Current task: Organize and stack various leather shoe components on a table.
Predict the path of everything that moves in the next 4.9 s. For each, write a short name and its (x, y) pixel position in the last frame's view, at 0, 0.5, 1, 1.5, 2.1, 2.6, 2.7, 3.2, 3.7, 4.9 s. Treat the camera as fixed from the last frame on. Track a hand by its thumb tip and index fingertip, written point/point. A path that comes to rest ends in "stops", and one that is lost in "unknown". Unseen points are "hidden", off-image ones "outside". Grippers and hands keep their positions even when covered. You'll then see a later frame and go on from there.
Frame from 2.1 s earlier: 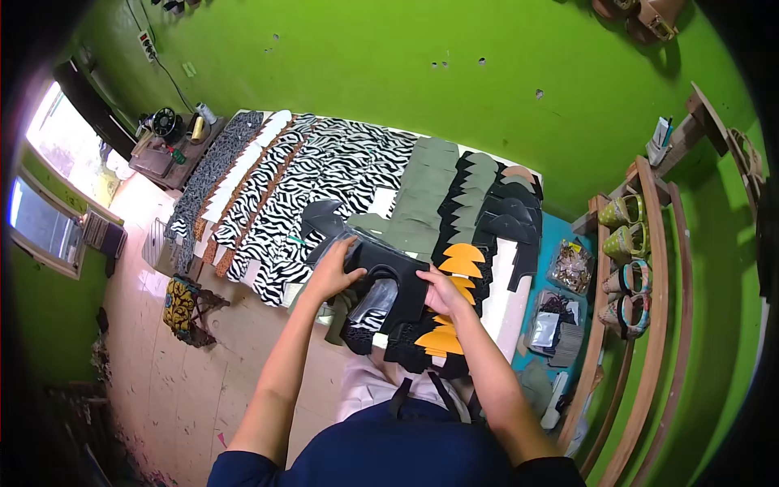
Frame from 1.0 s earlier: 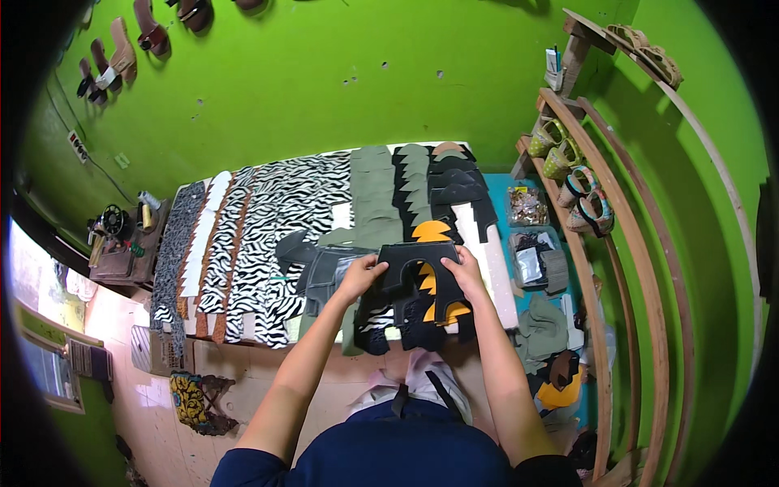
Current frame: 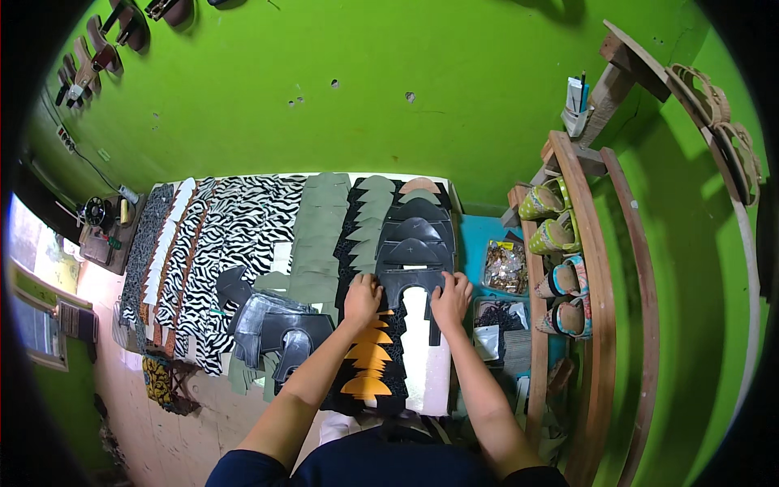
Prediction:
black leather toe cap: (231, 284) (231, 284) (231, 284) (237, 279) (226, 279) (339, 272) (370, 272) (427, 268) (415, 264) (410, 273)
left hand: (379, 289)/(374, 280) (407, 302)/(401, 278) (324, 300)/(324, 283) (247, 302)/(243, 282) (225, 279)/(224, 275) (327, 281)/(322, 278) (355, 286)/(350, 283) (387, 277)/(385, 267) (380, 262)/(378, 257) (400, 296)/(402, 279)
right hand: (440, 289)/(446, 273) (416, 300)/(427, 278) (330, 299)/(332, 286) (255, 299)/(260, 275) (244, 283)/(248, 272) (360, 278)/(366, 270) (391, 277)/(396, 269) (448, 278)/(453, 268) (434, 273)/(441, 260) (415, 291)/(422, 279)

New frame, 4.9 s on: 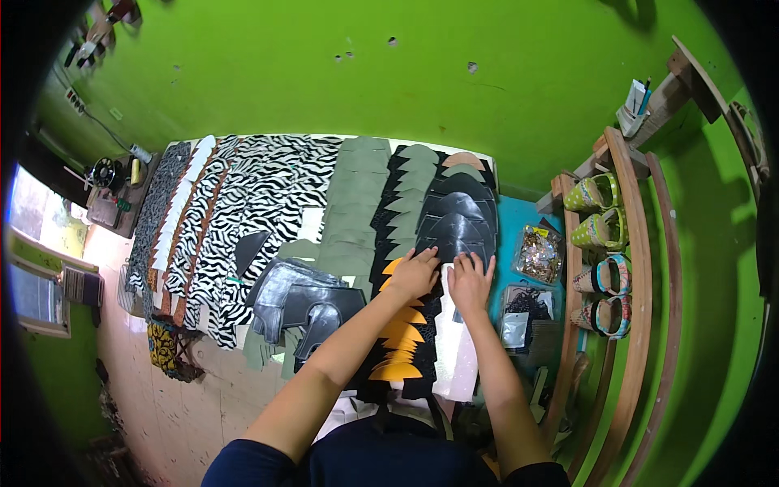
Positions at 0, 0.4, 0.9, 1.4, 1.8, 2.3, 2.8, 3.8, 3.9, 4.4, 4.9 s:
black U-shaped leather piece: (326, 297) (326, 297) (322, 300) (331, 310) (416, 294) (453, 276) (450, 276) (446, 277) (447, 278) (446, 277) (441, 277)
left hand: (435, 273)/(438, 256) (347, 289)/(352, 275) (309, 301)/(310, 285) (321, 287)/(322, 276) (388, 285)/(387, 272) (420, 269)/(414, 258) (420, 270)/(415, 259) (415, 271)/(409, 261) (415, 270)/(408, 261) (429, 298)/(425, 273) (421, 302)/(415, 278)
right hand: (451, 270)/(459, 258) (361, 295)/(368, 276) (350, 295)/(358, 287) (363, 307)/(370, 292) (444, 290)/(452, 273) (478, 275)/(488, 257) (474, 275)/(480, 261) (471, 277)/(472, 270) (472, 277)/(473, 269) (450, 297)/(462, 275) (440, 296)/(448, 276)

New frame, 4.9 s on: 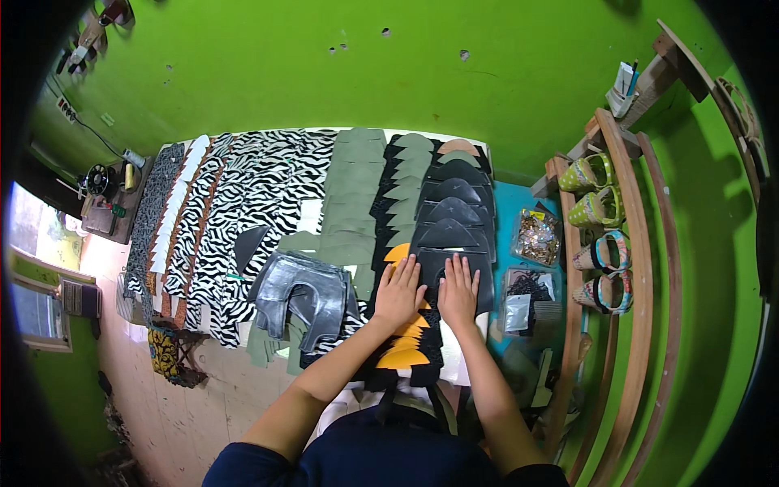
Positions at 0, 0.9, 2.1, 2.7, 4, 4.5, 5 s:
black leather toe cap: (250, 245) (254, 241) (442, 252) (451, 254) stops
left hand: (424, 287)/(416, 263) (266, 265)/(255, 245) (413, 255)/(412, 245) (420, 269)/(419, 263) (310, 279)/(310, 257) (297, 288)/(286, 257) (294, 287)/(282, 256)
right hand: (442, 280)/(449, 260) (268, 244)/(269, 226) (464, 260)/(466, 247) (470, 263)/(467, 257) (334, 286)/(357, 262) (323, 290)/(342, 270) (337, 286)/(345, 272)

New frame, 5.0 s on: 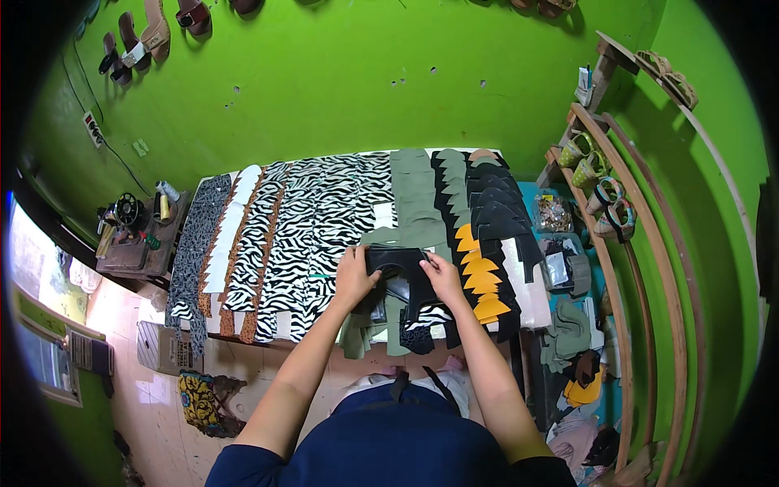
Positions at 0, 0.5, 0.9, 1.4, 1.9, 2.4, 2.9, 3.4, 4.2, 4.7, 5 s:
black U-shaped leather piece: (396, 259) (402, 260) (393, 278) (389, 267) (486, 233) (501, 252) (502, 250) (509, 248) stops
stack of black U-shaped leather pieces: (392, 256) (392, 256) (392, 256) (392, 256) (392, 256) (392, 256) (392, 256) (392, 256) (395, 263) (400, 262) (369, 269)
left hand: (379, 275)/(365, 249) (384, 278)/(385, 262) (382, 289)/(383, 282) (363, 291)/(361, 282) (457, 250)/(447, 241) (478, 265)/(470, 254) (480, 268)/(476, 253) (457, 269)/(454, 262) (391, 284)/(399, 251) (398, 275)/(395, 249) (361, 273)/(355, 246)
right hand: (421, 263)/(423, 253) (420, 267)/(419, 250) (406, 278)/(393, 271) (407, 266)/(406, 261) (508, 238)/(511, 227) (523, 261)/(525, 247) (524, 263)/(524, 250) (483, 262)/(480, 255) (413, 265)/(414, 249) (428, 245)/(425, 237) (430, 254)/(430, 248)

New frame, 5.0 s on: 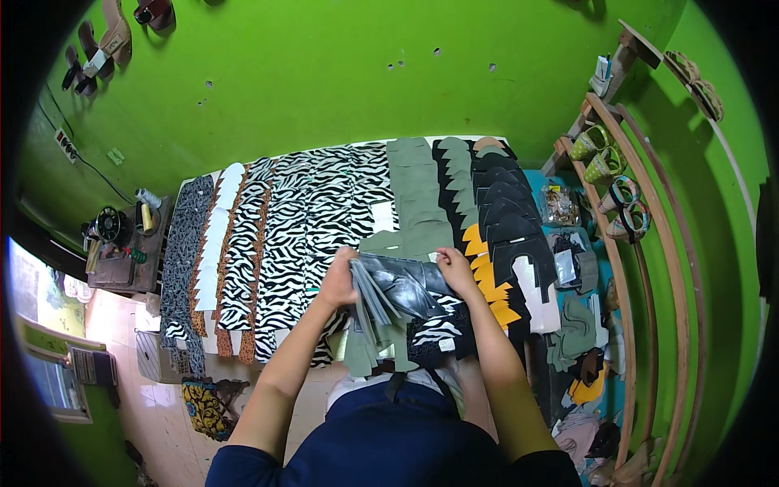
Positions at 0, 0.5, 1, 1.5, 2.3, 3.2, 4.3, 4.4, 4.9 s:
stack of black U-shaped leather pieces: (375, 290) (342, 294) (340, 289) (319, 290) (338, 297) (352, 316) (347, 319) stops
bunch of black leather cutouts: (414, 282) (386, 277) (387, 276) (414, 275) (386, 257) (381, 261) (364, 274) stops
left hand: (364, 285)/(356, 255) (332, 266)/(324, 254) (334, 278)/(319, 250) (307, 284)/(298, 258) (319, 297)/(321, 268) (340, 315)/(339, 289) (333, 318)/(335, 292) (331, 318)/(333, 292) (326, 318)/(328, 291)
right hand: (437, 257)/(436, 250) (402, 298)/(416, 250) (402, 306)/(414, 275) (434, 270)/(435, 261) (388, 249)/(394, 238) (389, 257)/(392, 237) (374, 280)/(358, 263) (376, 279)/(361, 267) (374, 283)/(364, 269)

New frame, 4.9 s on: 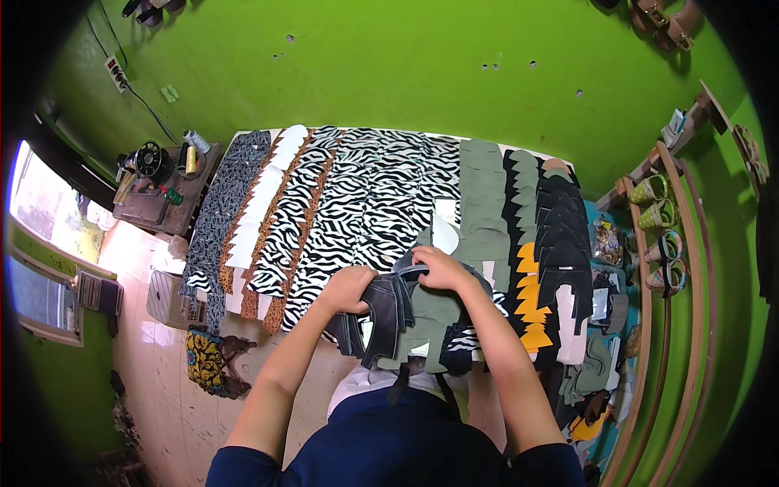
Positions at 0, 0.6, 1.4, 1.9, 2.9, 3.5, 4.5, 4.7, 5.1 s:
stack of black U-shaped leather pieces: (382, 304) (365, 297) (437, 288) (419, 290) (395, 278) stops
bunch of black leather cutouts: (413, 264) (420, 262) (522, 256) (512, 231) (481, 277) (487, 282) stops
black leather toe cap: hidden hidden hidden hidden hidden (467, 269) (541, 268) (555, 275) (555, 278)
left hand: (365, 302)/(374, 276) (349, 290)/(356, 263) (423, 280)/(435, 252) (443, 298)/(445, 245) (445, 271)/(444, 256) (462, 284)/(459, 257) (527, 277)/(520, 265) (541, 285)/(540, 270) (538, 292)/(544, 270)
right hand: (422, 278)/(414, 262) (422, 261)/(418, 245) (535, 243)/(529, 239) (509, 227)/(500, 222) (462, 272)/(458, 260) (466, 285)/(478, 255) (548, 271)/(548, 261) (560, 281)/(565, 266) (561, 288)/(568, 269)

